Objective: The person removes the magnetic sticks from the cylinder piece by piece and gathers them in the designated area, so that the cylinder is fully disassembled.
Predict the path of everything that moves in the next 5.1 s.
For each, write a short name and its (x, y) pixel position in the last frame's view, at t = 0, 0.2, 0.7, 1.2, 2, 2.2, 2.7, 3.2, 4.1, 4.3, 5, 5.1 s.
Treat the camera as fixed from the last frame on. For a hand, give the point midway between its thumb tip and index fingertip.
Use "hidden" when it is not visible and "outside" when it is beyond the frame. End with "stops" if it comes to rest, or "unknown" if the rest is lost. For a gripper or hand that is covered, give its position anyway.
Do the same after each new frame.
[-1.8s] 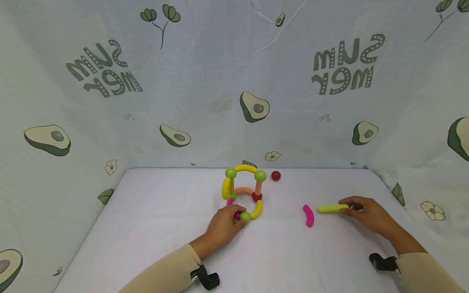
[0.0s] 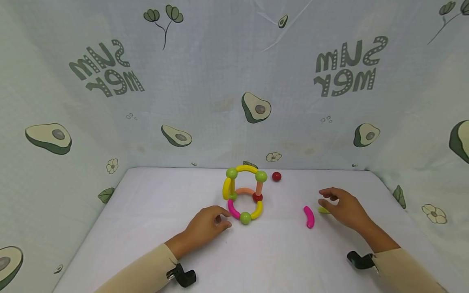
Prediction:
yellow curved stick: (226, 188) (226, 188) (226, 188) (226, 188) (232, 196) (234, 197) (237, 200) (246, 206) (254, 207) (255, 208) (251, 206) (251, 205)
yellow curved stick: (247, 168) (247, 168) (247, 168) (247, 168) (246, 170) (246, 170) (244, 171) (241, 175) stops
green ball: (232, 173) (232, 173) (232, 173) (232, 174) (233, 179) (233, 180) (234, 184) (238, 191) (244, 194) stops
green ball: (261, 177) (261, 177) (261, 177) (260, 176) (261, 174) (260, 173) (260, 173) (256, 172) (254, 172) (255, 172) (251, 170) (251, 170)
left hand: (239, 223) (234, 216) (234, 203) (237, 202) (238, 206) (239, 207) (239, 209) (241, 215) (249, 201) (253, 201) stops
right hand: (330, 200) (315, 202) (283, 213) (267, 217) (263, 212) (264, 211) (266, 211) (269, 210) (272, 207) (272, 207) (261, 210) (261, 210)

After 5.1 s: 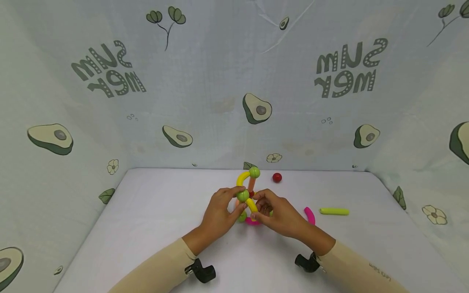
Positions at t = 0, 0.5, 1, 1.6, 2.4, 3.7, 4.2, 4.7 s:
yellow curved stick: (252, 206) (254, 210) (253, 210) (252, 210) (272, 210) (300, 214) (304, 217) (305, 217)
right hand: (262, 211) (262, 212) (259, 215) (256, 215) (276, 214) (304, 217) (308, 221) (309, 222)

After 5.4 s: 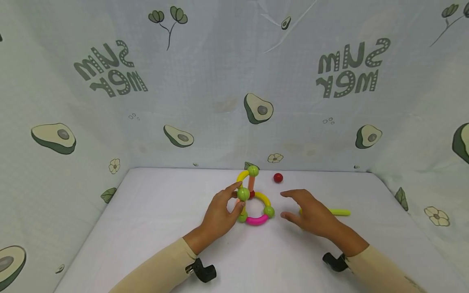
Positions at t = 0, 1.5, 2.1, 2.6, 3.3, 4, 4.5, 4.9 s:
left hand: (252, 195) (246, 182) (250, 183) (252, 187) (249, 189) (250, 191) (250, 191) (244, 189)
right hand: (292, 208) (249, 198) (252, 180) stops

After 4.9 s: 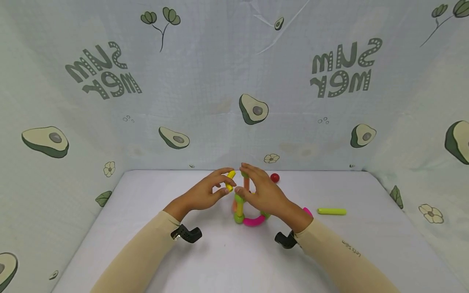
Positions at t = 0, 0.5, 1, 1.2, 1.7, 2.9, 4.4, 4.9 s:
yellow curved stick: (229, 179) (217, 187) (207, 195) (203, 198) (194, 202) (183, 209) hidden (177, 207)
left hand: (240, 190) (228, 192) (217, 198) (213, 201) (204, 205) (190, 210) (210, 202) (247, 207)

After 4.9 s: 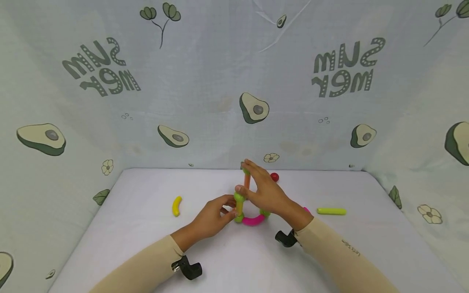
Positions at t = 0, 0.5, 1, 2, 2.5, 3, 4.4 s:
green ball: (239, 196) (239, 196) (239, 196) (240, 195) (245, 188) (257, 183) (287, 172)
right hand: (247, 177) (248, 176) (250, 177) (246, 198) (252, 191) (263, 184) (296, 173)

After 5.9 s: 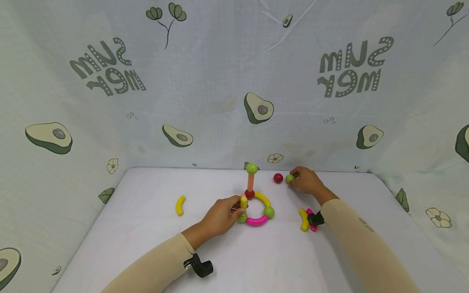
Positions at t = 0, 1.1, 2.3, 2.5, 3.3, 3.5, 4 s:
green ball: (252, 168) (252, 168) (251, 168) (251, 168) (253, 169) (256, 166) (274, 168)
left hand: (255, 210) (250, 194) (258, 181) stops
right hand: (300, 180) (277, 166) (259, 170) (259, 170) (262, 171) (264, 168) (283, 169)

